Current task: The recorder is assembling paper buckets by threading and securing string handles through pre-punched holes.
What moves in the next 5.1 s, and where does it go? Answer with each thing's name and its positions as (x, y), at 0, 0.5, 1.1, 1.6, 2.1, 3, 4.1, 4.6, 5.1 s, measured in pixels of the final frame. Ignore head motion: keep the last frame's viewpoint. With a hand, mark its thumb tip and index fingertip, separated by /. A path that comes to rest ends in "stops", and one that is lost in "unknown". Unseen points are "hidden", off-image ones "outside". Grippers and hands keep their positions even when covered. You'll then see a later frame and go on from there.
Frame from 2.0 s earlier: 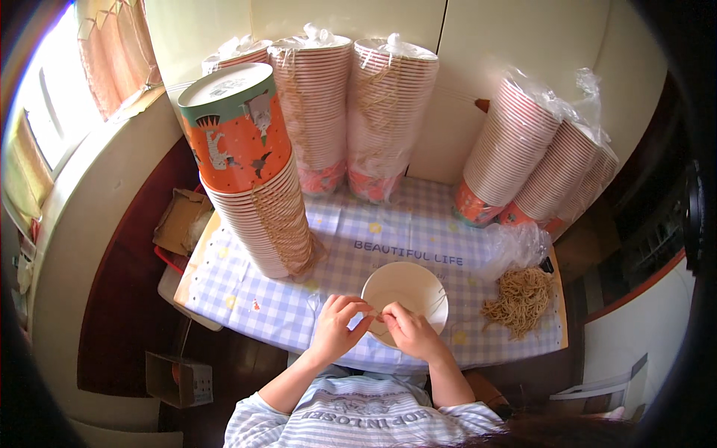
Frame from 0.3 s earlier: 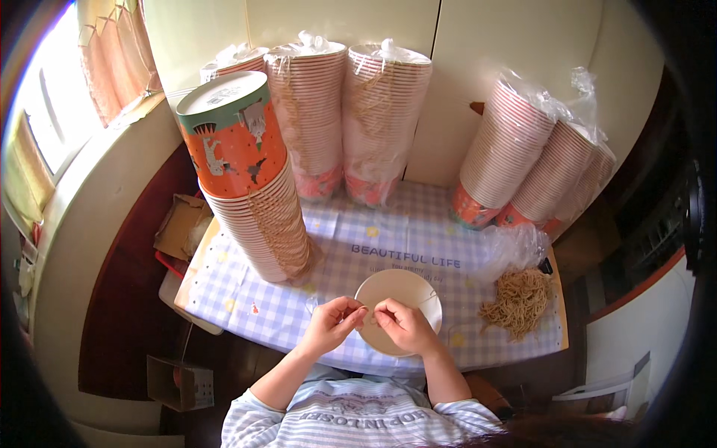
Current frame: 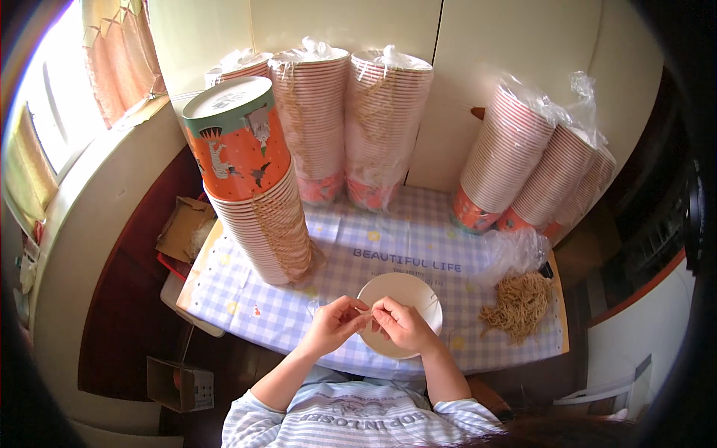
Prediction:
left hand: (367, 315)/(367, 311) (363, 317)/(364, 319) (353, 307)/(357, 312) (365, 327)/(366, 322) (358, 319)/(359, 318) (347, 314)/(347, 305) (364, 321)/(361, 319) (362, 319)/(361, 318) (365, 320)/(367, 320)
right hand: (375, 313)/(374, 316) (380, 329)/(382, 324) (368, 332)/(369, 325) (369, 324)/(367, 320) (360, 325)/(362, 313) (370, 317)/(372, 314) (369, 315)/(371, 312) (369, 326)/(374, 318) (368, 322)/(373, 316)

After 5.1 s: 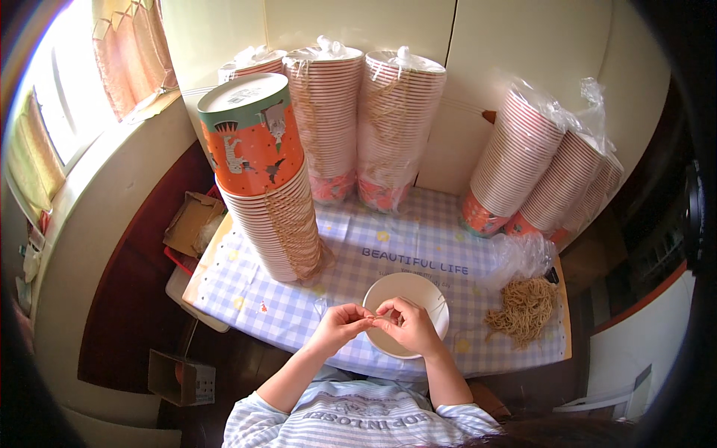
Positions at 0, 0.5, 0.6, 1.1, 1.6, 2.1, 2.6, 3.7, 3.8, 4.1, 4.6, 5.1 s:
left hand: (372, 319)/(373, 319) (372, 321)/(370, 318) (373, 321)/(368, 317) (367, 318)/(368, 313) (370, 316)/(372, 310) (371, 314)/(374, 310) (377, 321)/(373, 314) (377, 323)/(376, 316) (377, 324)/(376, 316) (373, 319)/(372, 314) (360, 312)/(358, 307) (378, 324)/(377, 315)
right hand: (375, 321)/(380, 316) (378, 319)/(383, 317) (379, 319)/(384, 318) (380, 318)/(385, 316) (379, 318)/(384, 314) (379, 318)/(384, 315) (381, 316)/(385, 313) (386, 313)/(387, 311) (386, 313)/(387, 310) (386, 313)/(387, 310) (384, 313)/(385, 311) (389, 309)/(388, 306)

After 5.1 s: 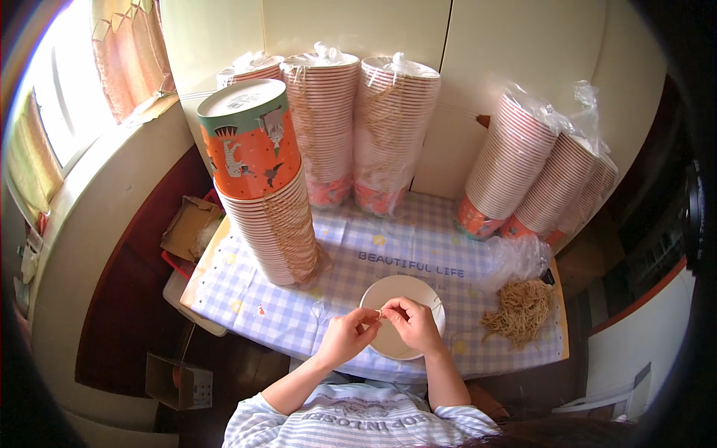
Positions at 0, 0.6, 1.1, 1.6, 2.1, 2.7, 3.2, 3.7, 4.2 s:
orange and green paper bucket: (402, 315) (402, 315) (402, 315) (402, 315) (402, 315) (402, 315) (402, 315) (399, 306) (400, 298)
tan string handle: (380, 315) (377, 316) (373, 316) (371, 318) (372, 321) (374, 325) (375, 329) (358, 343) (369, 343)
left hand: (375, 326)/(374, 317) (373, 322)/(371, 316) (369, 316)/(367, 311) (362, 312)/(360, 309) (363, 315)/(359, 312) (368, 328)/(369, 321) (354, 332)/(355, 327) (352, 350)/(350, 345) (363, 351)/(366, 347)
right hand: (386, 311)/(385, 308) (382, 315)/(383, 311) (378, 319)/(380, 316) (379, 320)/(382, 317) (381, 323)/(384, 323) (376, 324)/(383, 314) (388, 332)/(396, 322) (370, 360)/(371, 350) (373, 360)/(373, 354)

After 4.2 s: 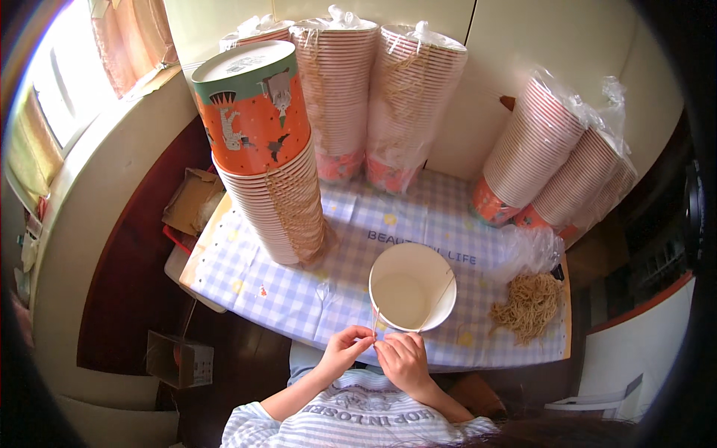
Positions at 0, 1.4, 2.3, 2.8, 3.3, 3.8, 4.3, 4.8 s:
orange and green paper bucket: (412, 288) (404, 278) (402, 281) (403, 280) (402, 281) (379, 301) (343, 214) (242, 45)
tan string handle: (374, 332) (374, 327) (370, 330) (371, 329) (394, 335) hidden hidden hidden
left hand: (368, 339)/(371, 335) (367, 321)/(369, 321) (371, 310)/(368, 311) (373, 308)/(367, 310) (358, 300)/(367, 285) (335, 305)/(337, 295) (247, 218)/(238, 146) (236, 126)/(176, 43)
right hand: (378, 350)/(379, 344) (373, 345)/(378, 345) (379, 352)/(379, 355) (379, 353)/(381, 355) (404, 353)/(411, 351) (400, 355)/(414, 337) (434, 228)/(459, 212) outside

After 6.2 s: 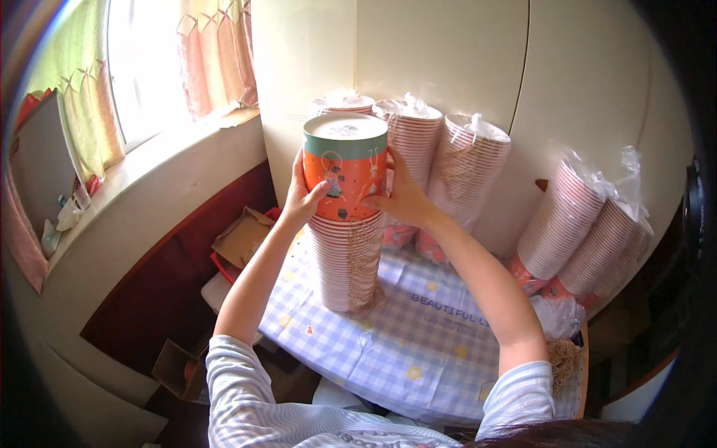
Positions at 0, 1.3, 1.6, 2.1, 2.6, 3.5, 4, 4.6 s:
orange and green paper bucket: (345, 168) (322, 171) (328, 172) (396, 195) (461, 222) (478, 227) stops
upside-down stack of paper buckets with handles: (347, 252) (332, 250) (335, 251) (382, 279) (428, 302) (446, 304) stops
clear plastic bag: (557, 316) (557, 316) (557, 316) (556, 319) (519, 299) (510, 180) (484, 152) (488, 200)
left hand: (329, 181)/(306, 147) (295, 246)/(310, 244) (309, 253)/(322, 253) (355, 268)/(366, 269) (395, 282)/(406, 281) (489, 164)/(494, 159) (447, 137)/(444, 145) (409, 226)/(415, 219)
right hand: (362, 203)/(388, 143) (461, 315)/(469, 298) (532, 319)/(541, 307) (538, 314)/(540, 307) (553, 260)/(553, 258) (502, 118)/(493, 116) (511, 174)/(501, 175) (473, 295)/(471, 293)

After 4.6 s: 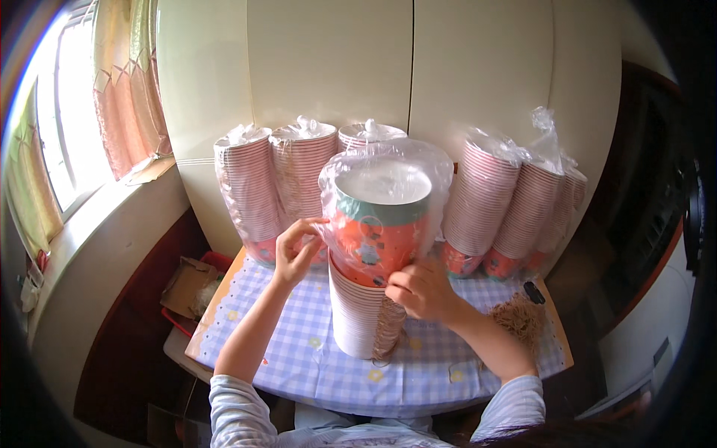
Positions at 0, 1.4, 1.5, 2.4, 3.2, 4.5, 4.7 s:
clear plastic bag: (385, 199) (390, 200) (388, 202) (393, 207) (382, 212) (379, 232) (369, 233)
left hand: (317, 242)/(321, 235) (318, 248)/(331, 230) (318, 256)/(331, 238) (327, 248)/(325, 221) (315, 302)/(310, 285) (326, 271)/(311, 242) (334, 271)/(327, 249)
right hand: (395, 291)/(389, 290) (425, 250)/(410, 238) (424, 256)/(409, 244) (422, 253)/(424, 229) (406, 319)/(426, 291) (393, 297)/(436, 249) (363, 303)/(418, 253)

